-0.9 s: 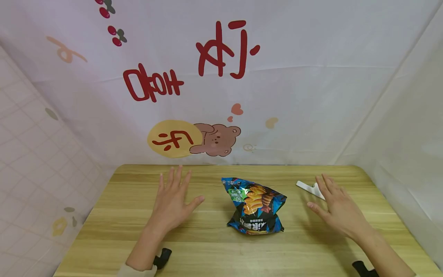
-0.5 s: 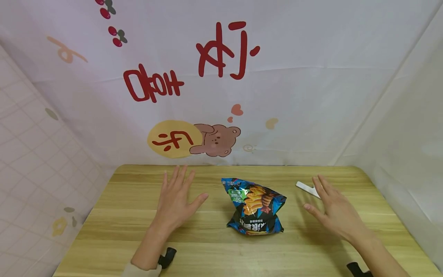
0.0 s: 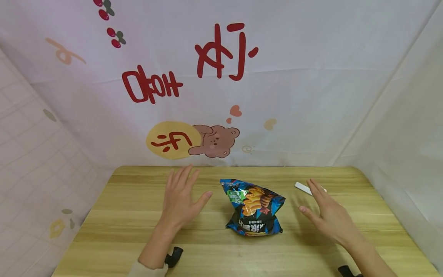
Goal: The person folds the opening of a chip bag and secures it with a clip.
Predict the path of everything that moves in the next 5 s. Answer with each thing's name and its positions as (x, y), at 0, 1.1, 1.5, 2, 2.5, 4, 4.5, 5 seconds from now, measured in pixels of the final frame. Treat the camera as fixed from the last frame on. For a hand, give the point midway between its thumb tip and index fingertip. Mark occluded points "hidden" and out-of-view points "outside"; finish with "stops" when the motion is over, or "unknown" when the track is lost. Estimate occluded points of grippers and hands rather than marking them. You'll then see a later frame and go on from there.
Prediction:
left hand: (206, 182) (226, 178) (232, 178) (244, 182) (250, 183) (256, 186) (255, 185) (251, 185)
right hand: (306, 194) (288, 201) (285, 202) (280, 201) stops

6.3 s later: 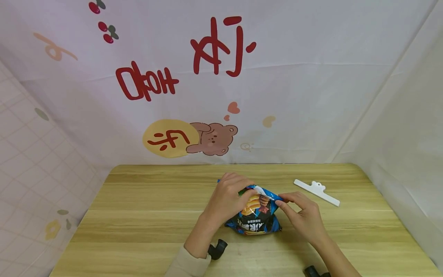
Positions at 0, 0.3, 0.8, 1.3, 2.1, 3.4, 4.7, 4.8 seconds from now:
right hand: (279, 202) (279, 201) (279, 201) (280, 202) (278, 202) (287, 199) (310, 185) (311, 185)

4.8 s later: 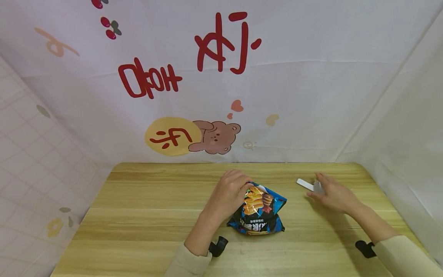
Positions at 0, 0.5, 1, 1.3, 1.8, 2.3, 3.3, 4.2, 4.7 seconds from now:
white bag clip: (318, 189) (318, 189) (318, 189) (318, 190) (324, 188) (325, 189) (316, 204) (311, 207) (304, 206)
right hand: (314, 185) (317, 189) (318, 189) (319, 189) (321, 190) (325, 191) (320, 208) (313, 212) (307, 210)

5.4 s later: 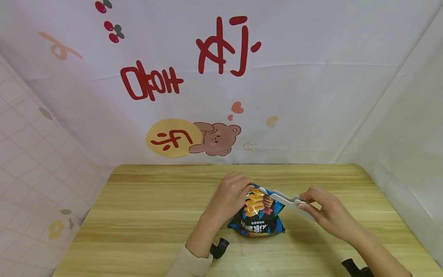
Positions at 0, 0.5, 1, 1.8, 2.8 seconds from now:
white bag clip: (296, 203) (291, 200) (285, 198) (278, 195) (273, 193)
right hand: (299, 207) (294, 205) (289, 201) (282, 198) (277, 196)

